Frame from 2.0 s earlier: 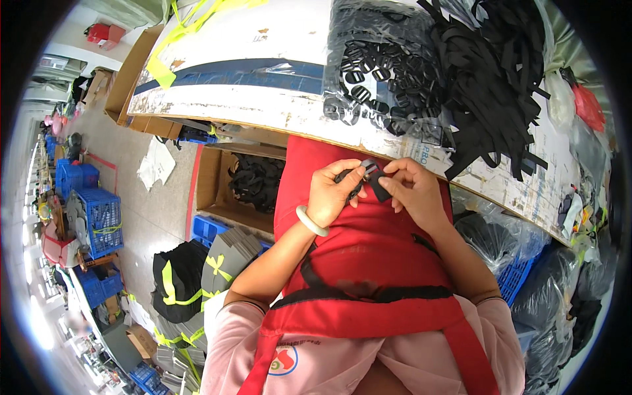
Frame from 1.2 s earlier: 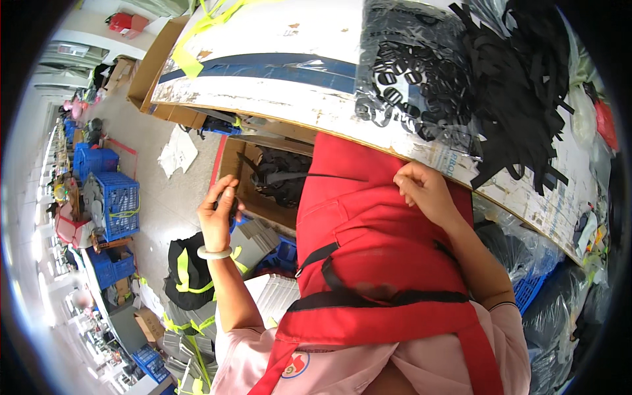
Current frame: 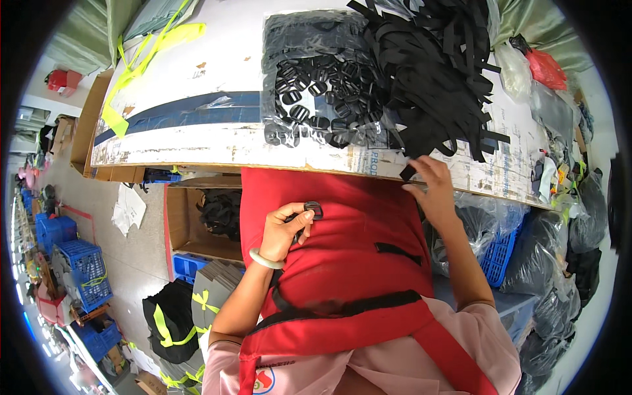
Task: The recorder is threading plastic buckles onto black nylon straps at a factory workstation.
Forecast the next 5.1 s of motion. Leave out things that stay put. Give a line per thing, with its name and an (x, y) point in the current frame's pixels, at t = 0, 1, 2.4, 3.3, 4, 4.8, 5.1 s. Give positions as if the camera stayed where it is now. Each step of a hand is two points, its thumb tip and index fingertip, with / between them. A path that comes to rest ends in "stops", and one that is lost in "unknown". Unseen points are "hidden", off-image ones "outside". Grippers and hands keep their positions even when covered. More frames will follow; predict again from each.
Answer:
handful of black plastic buckles: (295, 227) (299, 215) (292, 209) (171, 263) (290, 228) (300, 233) (298, 217)
black plastic buckle: (313, 209) (316, 199) (314, 192) hidden hidden hidden hidden
black nylon strap: (414, 166) (344, 224) (322, 209) (230, 218) hidden hidden hidden
black plastic buckle: hidden hidden hidden hidden (309, 223) (315, 203) (320, 200)
black nylon strap: hidden hidden hidden hidden hidden (405, 180) (343, 224)
left hand: (311, 213)/(314, 214) (316, 204)/(316, 198) (311, 197)/(313, 191) (187, 251)/(169, 229) (310, 227)/(310, 229) (312, 208)/(318, 209) (318, 209)/(323, 201)
right hand: (408, 182)/(411, 167) (333, 202)/(331, 213) (331, 201)/(334, 198) (306, 207)/(306, 211) (316, 218)/(315, 216) (367, 225)/(357, 221) (331, 207)/(330, 214)

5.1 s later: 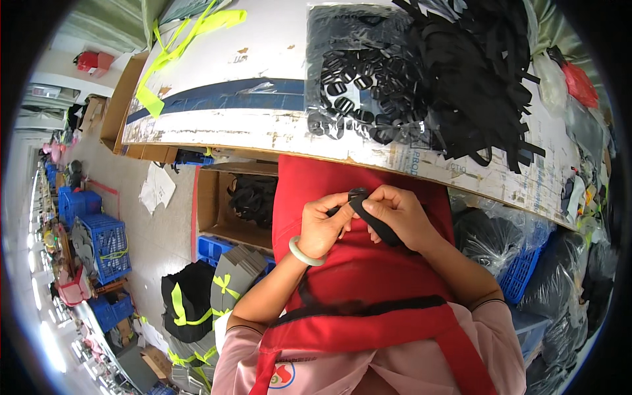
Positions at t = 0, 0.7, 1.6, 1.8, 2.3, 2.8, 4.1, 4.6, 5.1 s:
handful of black plastic buckles: (333, 211) (328, 207) (324, 201) (315, 212) (249, 236) (312, 236) (334, 204) stops
black plastic buckle: (357, 196) (357, 193) (353, 192) (347, 204) hidden hidden hidden hidden hidden
black nylon strap: (377, 222) (379, 211) (358, 199) (346, 201) hidden hidden hidden hidden hidden
black plastic buckle: hidden hidden hidden hidden hidden (343, 206) (358, 189) (351, 189) (351, 190)
black nylon strap: hidden hidden hidden hidden hidden hidden (392, 226) (380, 218) (383, 216)
left hand: (353, 204)/(359, 197) (351, 200)/(355, 192) (348, 197)/(350, 188) (337, 210)/(341, 203) (266, 242)/(252, 195) (324, 222)/(329, 201) (355, 198)/(357, 194) (349, 198)/(349, 190) (347, 199)/(347, 192)
right hand: (368, 204)/(366, 211) (367, 190)/(360, 191) (369, 184)/(366, 182) (354, 194)/(353, 202) (325, 213)/(320, 215) (349, 201)/(345, 206) (380, 199)/(381, 198) (367, 193)/(366, 204) (367, 188)/(365, 196)

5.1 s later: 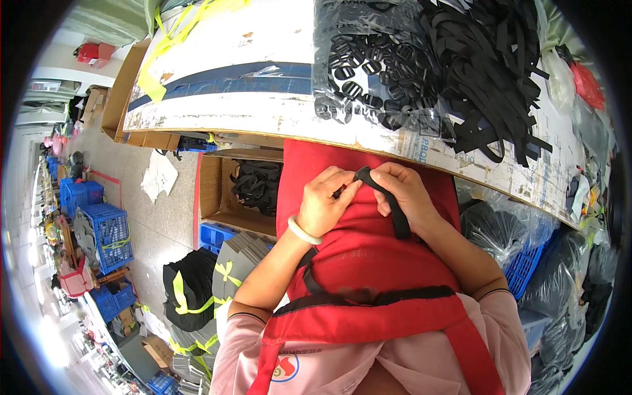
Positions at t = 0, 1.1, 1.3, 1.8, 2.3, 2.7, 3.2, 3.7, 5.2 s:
handful of black plastic buckles: (338, 192) (339, 201) (336, 194) (334, 209) (243, 202) hidden hidden hidden hidden
black plastic buckle: (360, 175) (358, 175) (360, 174) (355, 189) hidden hidden hidden hidden hidden
black nylon strap: (392, 202) (363, 185) (367, 188) (353, 197) hidden hidden hidden hidden hidden
black plastic buckle: hidden hidden hidden hidden hidden (351, 183) (351, 181) (365, 175) (361, 173)
black nylon strap: hidden hidden hidden hidden hidden hidden (470, 127) (410, 189) (384, 200)
black plastic buckle: hidden hidden hidden hidden hidden (325, 204) (338, 203) (351, 202) hidden
left hand: (356, 184)/(356, 177) (347, 172)/(355, 172) (350, 174)/(354, 170) (344, 187)/(349, 184) (250, 206)/(243, 186) (328, 188)/(338, 174) (352, 188)/(356, 185) (358, 179)/(367, 181) (360, 184)/(363, 175)
right hand: (377, 173)/(374, 182) (374, 187)/(377, 186) (371, 191)/(381, 197) (362, 177)/(359, 187) (344, 191)/(343, 194) (356, 184)/(352, 193) (456, 147)/(458, 140) (413, 174)/(409, 175) (378, 169)/(372, 171)

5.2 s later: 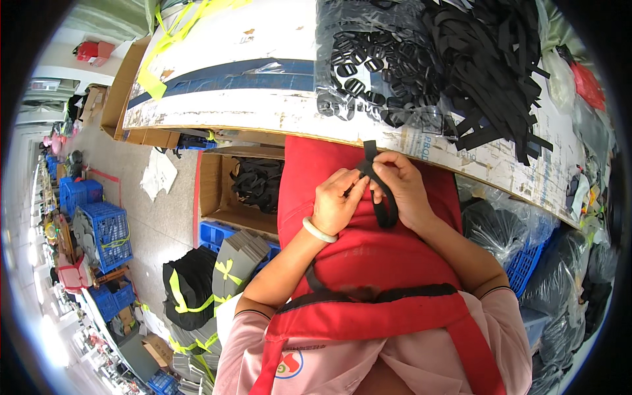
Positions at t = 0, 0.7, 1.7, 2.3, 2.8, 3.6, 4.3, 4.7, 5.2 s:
black nylon strap: (386, 197) (370, 171) (262, 181) hidden hidden hidden hidden hidden hidden
black plastic buckle: hidden hidden (200, 216) (342, 176) (343, 179) (352, 170) (352, 170) (355, 179) (272, 221)
black nylon strap: hidden hidden (456, 136) (450, 165) (379, 203) (378, 196) (363, 182) (358, 179) (301, 197)
left hand: (362, 181)/(365, 172) (350, 170)/(357, 168) (200, 198)/(202, 191) (331, 177)/(342, 171) (341, 190)/(348, 189) (351, 182)/(354, 171) (345, 170)/(350, 164) (350, 183)/(352, 171) (269, 221)/(274, 212)
right hand: (381, 166)/(375, 168) (380, 182)/(386, 184) (458, 139)/(458, 133) (451, 171)/(448, 162) (362, 181)/(363, 190) (366, 163)/(357, 171) (369, 176)/(367, 170) (367, 168)/(364, 167) (364, 166)/(359, 174)

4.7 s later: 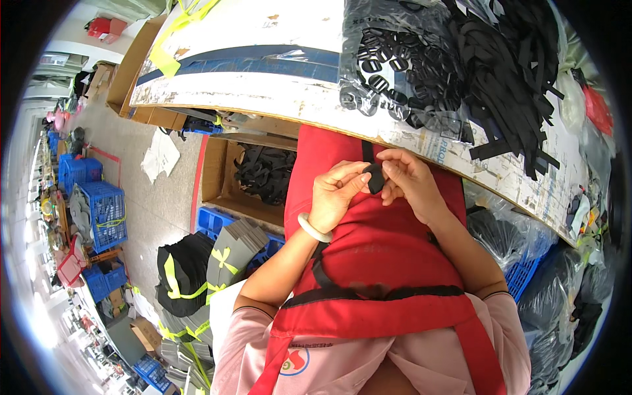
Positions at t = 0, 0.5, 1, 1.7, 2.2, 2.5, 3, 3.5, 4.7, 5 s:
black plastic buckle: (371, 175) (284, 210) hidden hidden hidden hidden hidden hidden hidden hidden
black nylon strap: (374, 176) (316, 189) (302, 166) hidden hidden hidden hidden hidden hidden hidden
handful of black plastic buckles: hidden hidden hidden hidden (400, 60) (382, 59) (364, 159) (380, 189) (377, 195) (369, 197)
black plastic buckle: hidden hidden hidden hidden hidden hidden (425, 148) (415, 163) (398, 166) (388, 167)
left hand: (366, 178)/(369, 167) (281, 210)/(286, 201) (265, 210)/(264, 197) (400, 54)/(376, 29) (412, 63)/(408, 55) (387, 35)/(394, 44) (366, 133)/(378, 139) (396, 168)/(399, 166) (387, 168)/(392, 175) (379, 170)/(385, 174)
right hand: (385, 165)/(381, 164) (381, 163)/(375, 170) (359, 165)/(350, 168) (380, 191)/(376, 189) (380, 187)/(376, 186) (381, 184)/(376, 183) (416, 174)/(417, 170) (414, 167)/(415, 162) (419, 196)/(415, 193) (407, 186)/(402, 193)

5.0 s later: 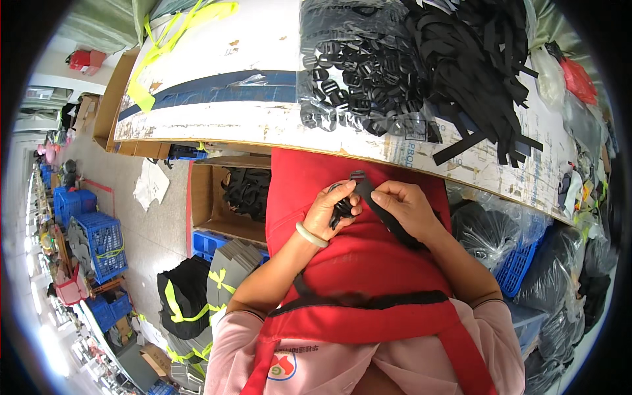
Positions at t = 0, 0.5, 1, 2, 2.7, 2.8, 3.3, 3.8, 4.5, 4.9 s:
handful of black plastic buckles: (342, 209) (340, 198) (336, 211) (309, 206) (270, 232) (276, 230) (303, 218) (301, 226) (333, 231) (335, 223)
black plastic buckle: (357, 178) (364, 182) (356, 187) (332, 192) (298, 219) (247, 222) hidden hidden hidden hidden
black nylon strap: (388, 216) (390, 212) (383, 219) (335, 195) (314, 201) (286, 211) hidden hidden hidden hidden
black plastic buckle: hidden hidden hidden hidden hidden hidden hidden (335, 198) (359, 216) (363, 199)
left hand: (348, 182)/(355, 185) (361, 192)/(361, 182) (351, 186)/(355, 182) (333, 196)/(334, 186) (289, 217)/(293, 209) (240, 220)/(241, 210) (320, 214)/(321, 196) (315, 200)/(325, 196) (352, 211)/(357, 211) (355, 198)/(357, 196)
right hand: (376, 195)/(372, 203) (379, 184)/(373, 194) (368, 191)/(367, 187) (351, 188)/(353, 202) (341, 181)/(340, 189) (348, 178)/(346, 186) (323, 207)/(318, 202) (343, 199)/(342, 205) (421, 177)/(425, 166) (429, 179)/(432, 167)

